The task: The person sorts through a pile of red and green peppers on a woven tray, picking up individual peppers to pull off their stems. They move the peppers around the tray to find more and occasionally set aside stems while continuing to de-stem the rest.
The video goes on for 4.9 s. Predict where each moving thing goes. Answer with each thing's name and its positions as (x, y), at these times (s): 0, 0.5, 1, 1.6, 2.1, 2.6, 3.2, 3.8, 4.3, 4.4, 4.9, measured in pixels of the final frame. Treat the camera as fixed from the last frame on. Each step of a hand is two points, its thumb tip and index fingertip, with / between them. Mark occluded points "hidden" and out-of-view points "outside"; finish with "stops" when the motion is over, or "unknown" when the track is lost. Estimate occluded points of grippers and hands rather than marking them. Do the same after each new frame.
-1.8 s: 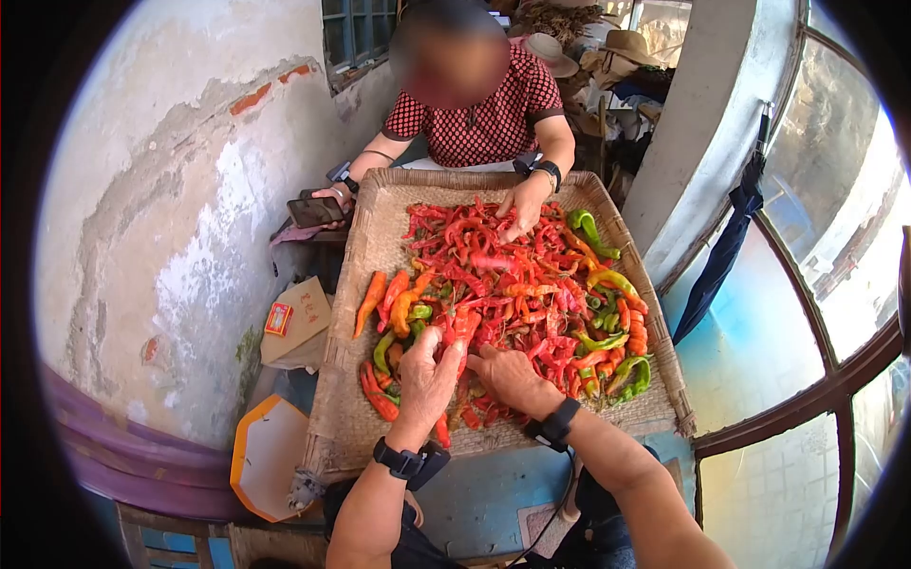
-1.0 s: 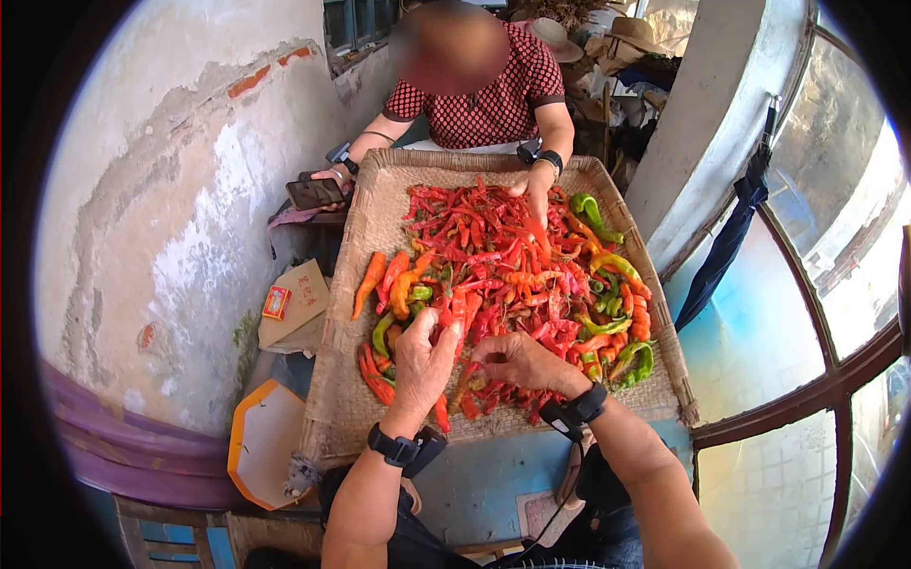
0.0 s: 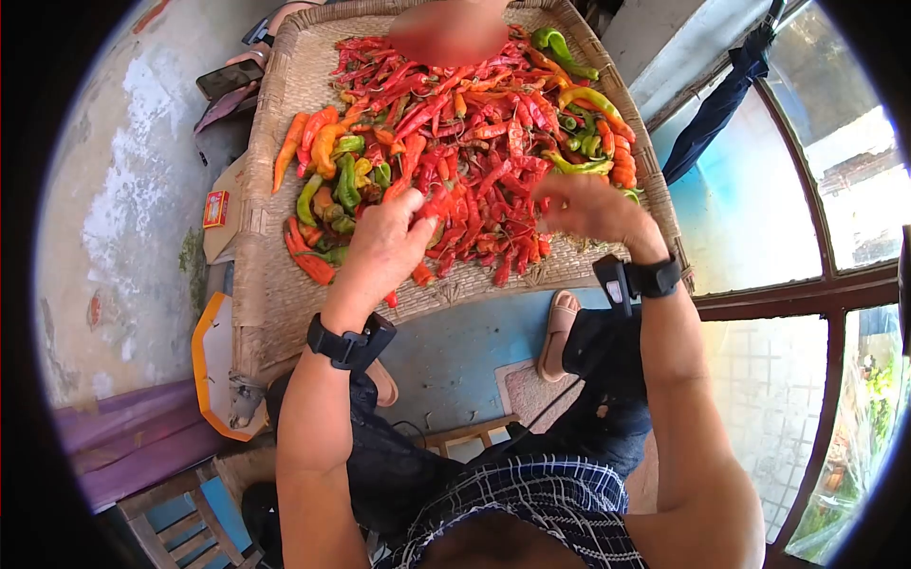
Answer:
long orange pepper with a thin stem: hidden hidden hidden hidden hidden hidden hidden hidden (492, 155) (492, 155) (436, 206)
left hand: (434, 219)/(415, 220) (463, 248)/(448, 188) (432, 209)/(423, 194) (446, 217)/(438, 196) (437, 231)/(440, 195) (434, 228)/(436, 197) (438, 220)/(439, 201) (439, 230)/(437, 194) (434, 226)/(431, 203) (433, 225)/(429, 202) (422, 214)/(415, 197)
right hand: (539, 233)/(531, 190) (473, 223)/(464, 179) (507, 185)/(504, 170) (506, 200)/(490, 170) (503, 155)/(501, 140) (540, 210)/(534, 198) (529, 108)/(527, 83) (449, 161)/(439, 139) (515, 150)/(521, 114) (530, 155)/(529, 119) (473, 202)/(461, 180)

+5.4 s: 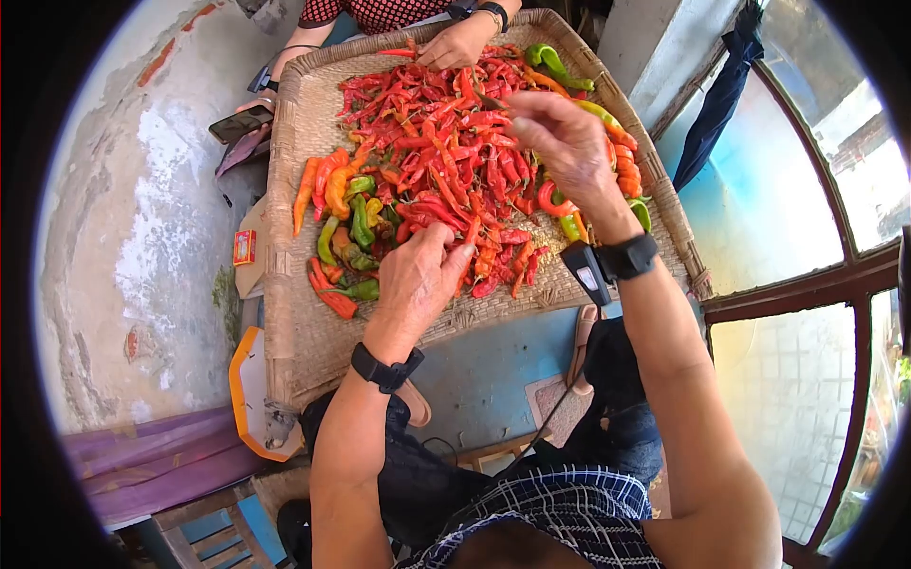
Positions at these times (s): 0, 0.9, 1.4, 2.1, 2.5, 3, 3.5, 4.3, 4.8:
long orange pepper with a thin stem: (471, 233) (470, 255) (445, 210) (431, 211) (438, 214) (442, 213) (424, 212) stops
left hand: (459, 251)/(446, 240) (453, 271)/(448, 262) (449, 239)/(435, 234) (449, 232)/(440, 219) (449, 239)/(442, 225) (454, 243)/(445, 227) (443, 234)/(436, 221) stops
right hand: (513, 125)/(513, 107) (506, 188)/(516, 193) (499, 192)/(501, 175) (478, 215)/(475, 192) (512, 175)/(507, 172) (506, 182)/(527, 163) (477, 218)/(470, 208) (503, 173)/(515, 138) (480, 171)/(458, 140)

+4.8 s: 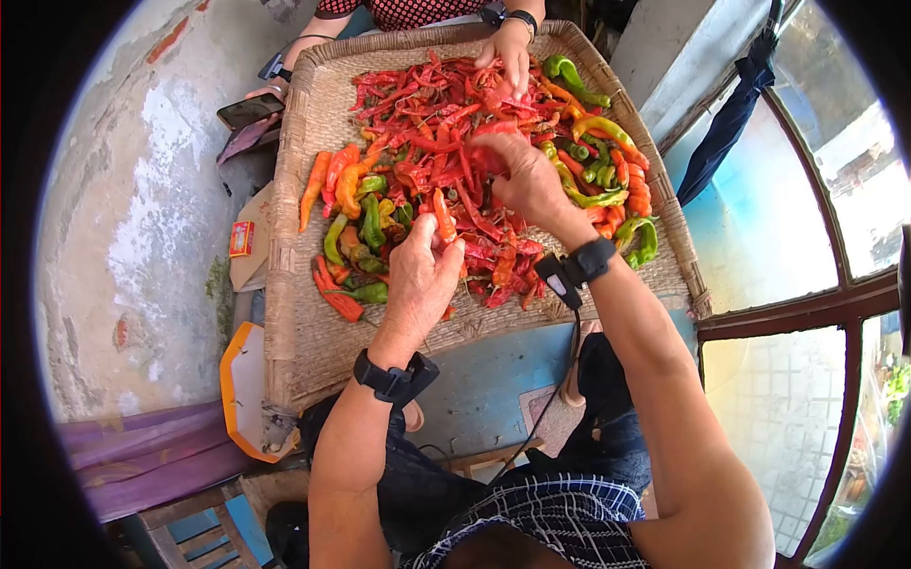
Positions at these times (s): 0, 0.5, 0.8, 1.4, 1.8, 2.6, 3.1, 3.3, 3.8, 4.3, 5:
long orange pepper with a thin stem: (444, 218) (432, 211) (437, 210) (439, 214) (458, 234) (451, 229) (448, 228) (444, 227) (445, 229) stops
wrinkled red-orange pepper: hidden hidden hidden (520, 199) (498, 214) (512, 251) (512, 251) (512, 251) (514, 251) hidden hidden
left hand: (456, 243)/(450, 230) (448, 230)/(441, 220) (454, 232)/(448, 230) (458, 235)/(449, 230) (484, 254)/(470, 228) (476, 238)/(462, 219) (472, 241)/(460, 222) (470, 241)/(458, 220) (463, 244)/(450, 225) stops
right hand: (497, 180)/(478, 146) (516, 213)/(514, 207) (534, 200)/(530, 188) (533, 149)/(528, 150) (529, 161)/(521, 171) (526, 218)/(519, 217) (538, 204)/(548, 202) (527, 153)/(528, 143) (520, 214)/(527, 212) (502, 234)/(496, 218) (529, 205)/(529, 195)

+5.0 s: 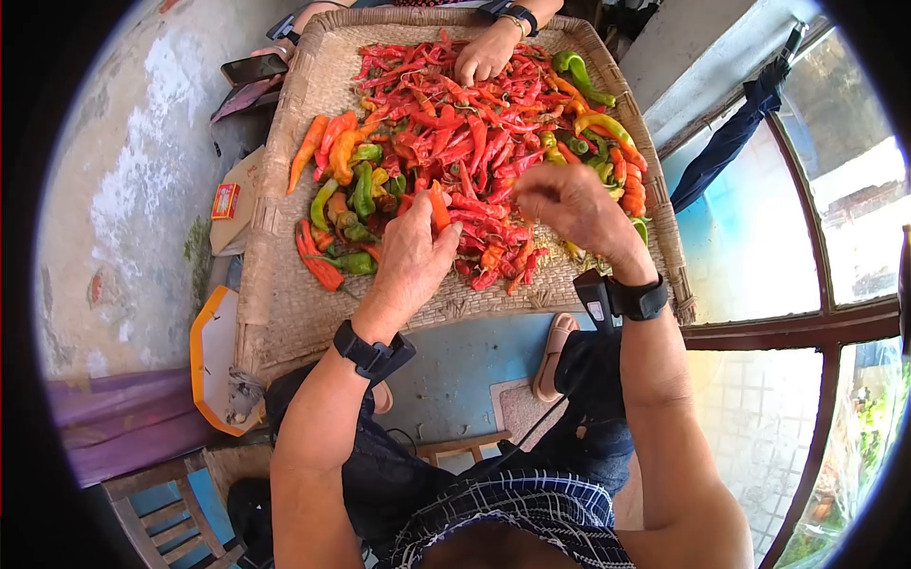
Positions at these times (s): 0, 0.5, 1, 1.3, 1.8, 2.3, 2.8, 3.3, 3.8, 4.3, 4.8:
long orange pepper with a thin stem: (438, 209) (381, 175) (352, 170) (350, 173) (387, 181) (428, 212) (413, 200) (411, 200) (433, 198) (416, 204) (390, 188)
curved red pepper: hidden (422, 271) (440, 257) (453, 248) hidden hidden hidden hidden hidden hidden hidden
small orange-red pepper: hidden hidden hidden hidden hidden hidden hidden (502, 132) (445, 185) (423, 199) (391, 182)
left hand: (452, 225)/(441, 200) (399, 165)/(393, 158) (367, 157)/(364, 152) (365, 159)/(363, 155) (402, 169)/(400, 158) (444, 218)/(436, 210) (428, 203)/(421, 193) (430, 211)/(419, 202) (465, 210)/(453, 197) (440, 207)/(436, 199) (413, 181)/(405, 171)
right hand: (529, 187)/(530, 177) (470, 230)/(470, 217) (431, 286)/(419, 270) (486, 228)/(471, 229) (519, 205)/(518, 179) (527, 205)/(539, 211) (460, 192)/(453, 175) (504, 143)/(502, 141) (454, 200)/(450, 191) (473, 212)/(460, 205) (490, 191)/(479, 185)

